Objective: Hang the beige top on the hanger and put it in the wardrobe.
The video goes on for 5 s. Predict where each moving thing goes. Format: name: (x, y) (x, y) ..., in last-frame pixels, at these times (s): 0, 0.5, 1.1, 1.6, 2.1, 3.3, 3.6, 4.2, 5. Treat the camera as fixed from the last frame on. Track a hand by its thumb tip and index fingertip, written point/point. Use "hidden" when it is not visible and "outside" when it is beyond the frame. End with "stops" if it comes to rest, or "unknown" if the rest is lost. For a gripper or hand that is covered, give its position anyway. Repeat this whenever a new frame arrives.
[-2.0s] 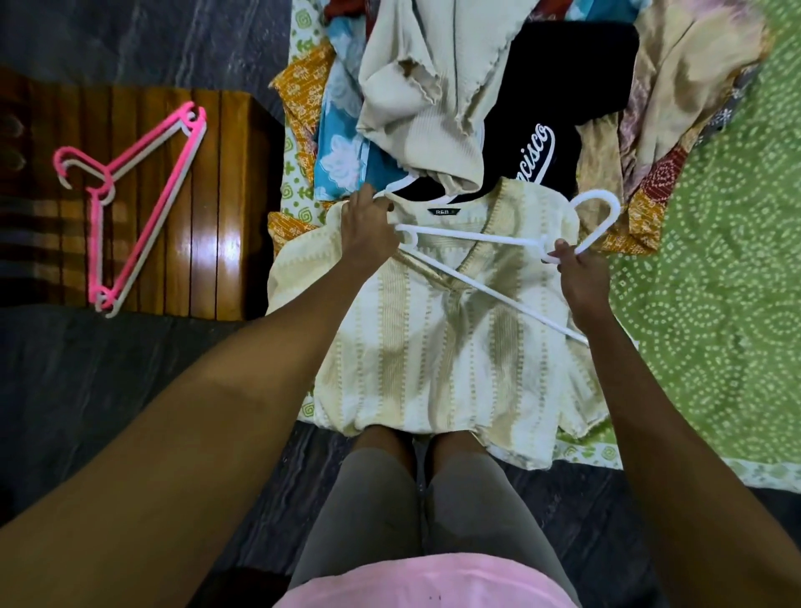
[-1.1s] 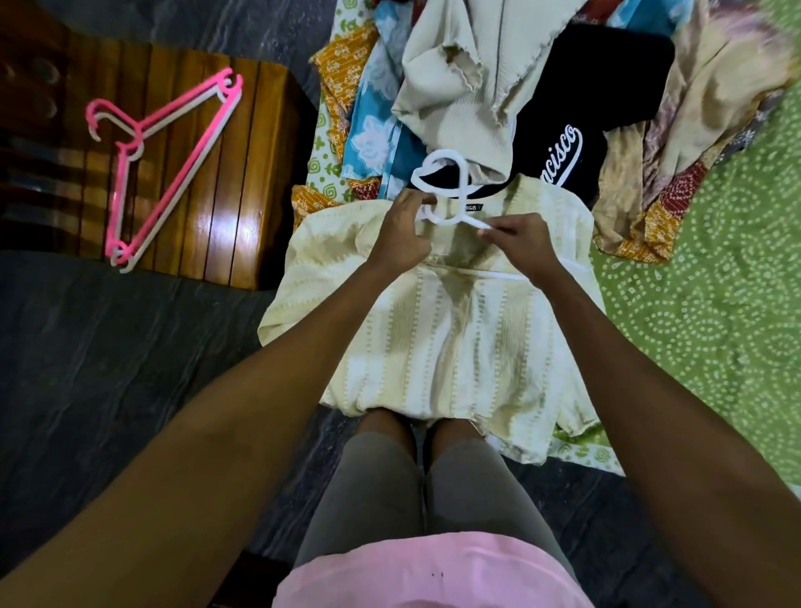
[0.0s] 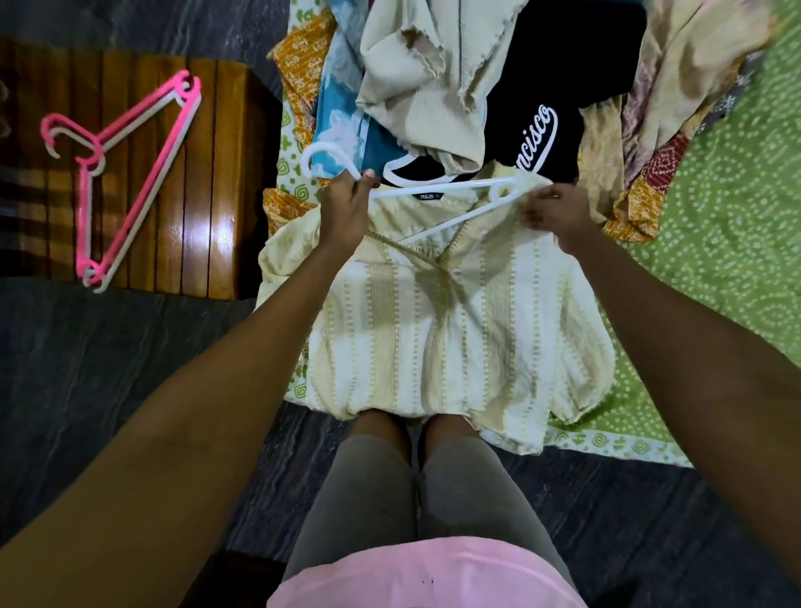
beige striped top: (436, 313) (430, 312) (435, 316) (426, 332) (434, 379) outside outside outside outside
white plastic hanger: (382, 211) (370, 204) (387, 222) (396, 226) (392, 248) outside hidden hidden hidden
left hand: (364, 172)/(369, 190) (340, 164)/(354, 178) (377, 189)/(382, 203) (388, 195)/(395, 205) (375, 213)/(389, 223) unknown
right hand: (528, 205)/(534, 206) (480, 183)/(491, 192) (529, 175)/(528, 176) (526, 207)/(525, 238) (481, 283)/(499, 310) outside unknown

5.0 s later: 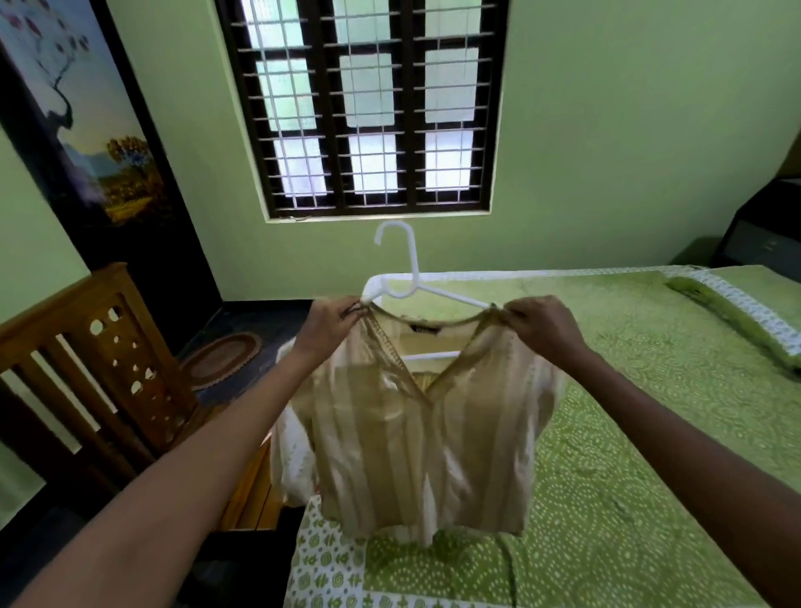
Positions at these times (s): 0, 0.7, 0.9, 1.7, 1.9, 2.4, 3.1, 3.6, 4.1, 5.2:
beige striped top: (419, 426) (581, 422) (669, 449) outside outside outside hidden hidden hidden hidden
white plastic hanger: (416, 308) (619, 317) (714, 332) outside outside hidden hidden hidden hidden hidden
left hand: (360, 311)/(359, 302) (545, 300)/(545, 293) (630, 309)/(633, 300) outside outside unknown
right hand: (501, 314)/(511, 328) (738, 348)/(750, 354) outside outside unknown

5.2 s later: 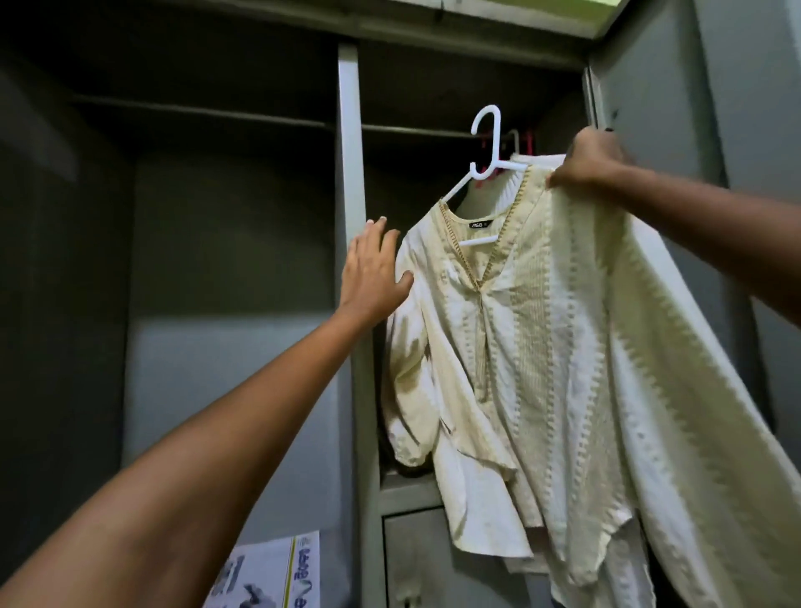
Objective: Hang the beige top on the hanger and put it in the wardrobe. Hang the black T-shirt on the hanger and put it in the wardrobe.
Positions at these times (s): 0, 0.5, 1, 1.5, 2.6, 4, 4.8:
beige striped top: (532, 370) (491, 323) (493, 311) (498, 315) (494, 302) hidden hidden
white plastic hanger: (491, 188) (467, 170) (466, 177) (478, 186) (463, 194) hidden hidden
left hand: (412, 266)/(395, 224) (406, 212)/(387, 163) (403, 214)/(384, 168) (402, 217)/(379, 180) (437, 348)/(427, 329) unknown
right hand: (544, 177)/(566, 170) (521, 154)/(526, 154) (502, 163)/(504, 159) (511, 174)/(518, 161) (536, 384)/(566, 381) unknown

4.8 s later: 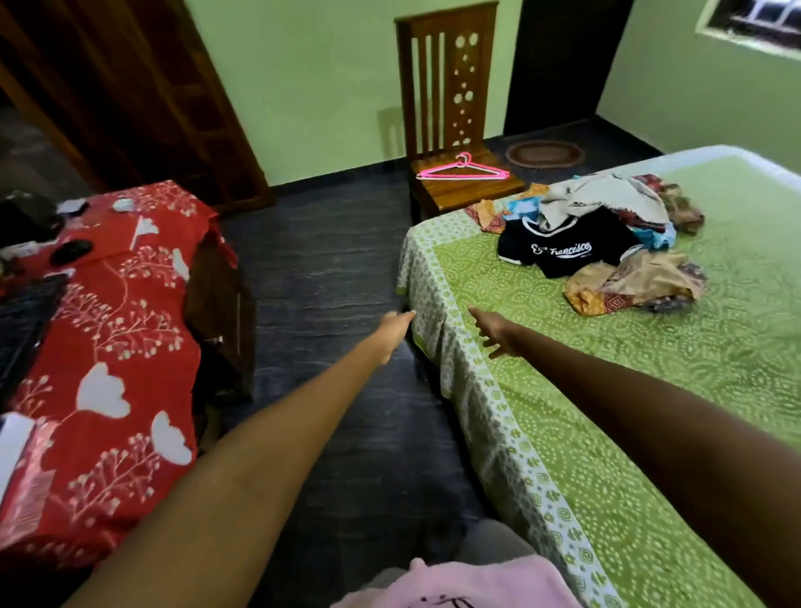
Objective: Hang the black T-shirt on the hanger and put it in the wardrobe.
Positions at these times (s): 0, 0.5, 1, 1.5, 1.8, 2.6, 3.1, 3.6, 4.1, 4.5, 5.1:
black San Francisco T-shirt: (569, 244) (569, 244) (569, 244) (569, 244) (556, 244) (549, 259) (518, 245) (471, 240) (460, 261) (482, 263) (482, 278)
left hand: (413, 309)/(403, 319) (444, 234)/(441, 244) (489, 198)/(485, 205) (508, 202)/(503, 210) (523, 219)/(517, 221) (531, 216)/(532, 221) (477, 205)/(485, 207) (432, 185)/(434, 187) (443, 188)/(450, 189) (492, 171)/(497, 170) (452, 177)/(454, 177)
right hand: (469, 305)/(477, 322) (486, 223)/(493, 242) (516, 203)/(514, 222) (523, 214)/(520, 227) (560, 224)/(562, 229) (568, 223)/(571, 230) (525, 224)/(540, 235) (490, 227)/(499, 229) (491, 240)/(500, 246) (550, 223)/(561, 228) (483, 187)/(482, 191)

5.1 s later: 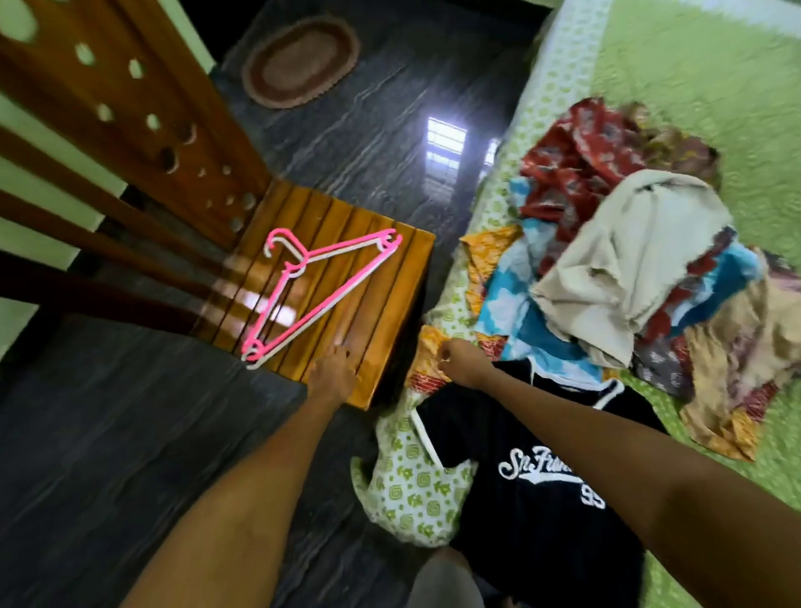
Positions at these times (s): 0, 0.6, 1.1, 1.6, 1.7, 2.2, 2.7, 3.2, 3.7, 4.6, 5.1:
black San Francisco T-shirt: (557, 489) (557, 489) (557, 489) (557, 489) (557, 489) (557, 489) (536, 474) (542, 476) (543, 476) (536, 475) (535, 474)
pink plastic hanger: (313, 278) (314, 282) (329, 277) (472, 357) (516, 389) (600, 451) (640, 439) (626, 417) (568, 393) (533, 387) (518, 379)
left hand: (351, 365)/(344, 350) (268, 311)/(261, 304) (271, 303)/(267, 296) (414, 346)/(401, 354) (467, 373)/(449, 377) (561, 418)/(543, 422) (534, 368)/(515, 361) (523, 375)/(518, 357) (537, 389)/(542, 371) (599, 393)/(586, 383) (584, 378)/(570, 375)
right hand: (445, 362)/(444, 364) (340, 291)/(337, 290) (360, 296)/(356, 296) (491, 396)/(494, 387) (547, 420)/(557, 398) (626, 424)/(622, 439) (678, 429)/(662, 434) (659, 403)/(650, 410) (569, 379)/(568, 378) (597, 396)/(588, 392) (641, 403)/(630, 399)

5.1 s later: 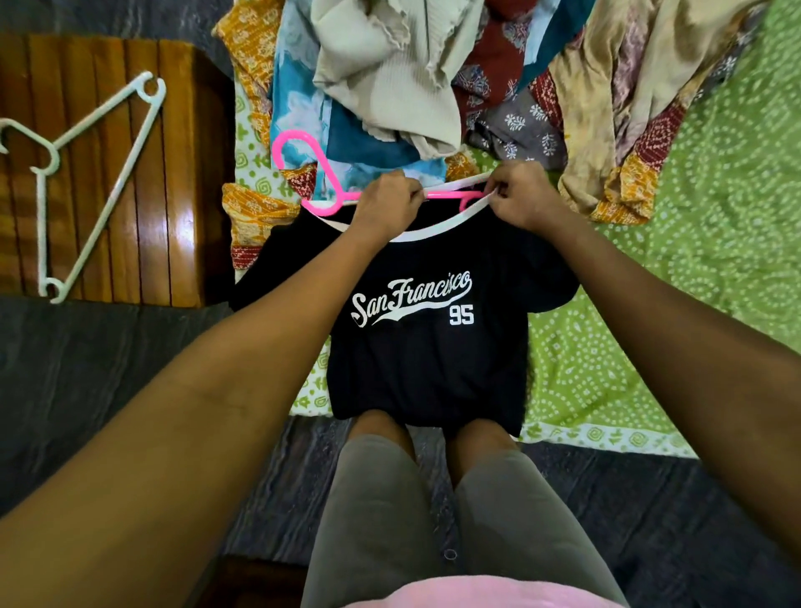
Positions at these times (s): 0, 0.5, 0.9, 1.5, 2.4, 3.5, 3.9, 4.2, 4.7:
black San Francisco T-shirt: (425, 313) (423, 311) (425, 310) (427, 322) (445, 453) outside outside outside outside
pink plastic hanger: (350, 216) (371, 217) (374, 221) (388, 245) (482, 429) hidden hidden hidden hidden
left hand: (421, 186)/(413, 188) (371, 189)/(362, 177) (345, 158)/(332, 137) (370, 170)/(348, 189) unknown
right hand: (496, 194)/(488, 194) (507, 199)/(495, 187) (453, 232)/(441, 222) (474, 249)/(466, 230) (486, 360)/(503, 299) unknown

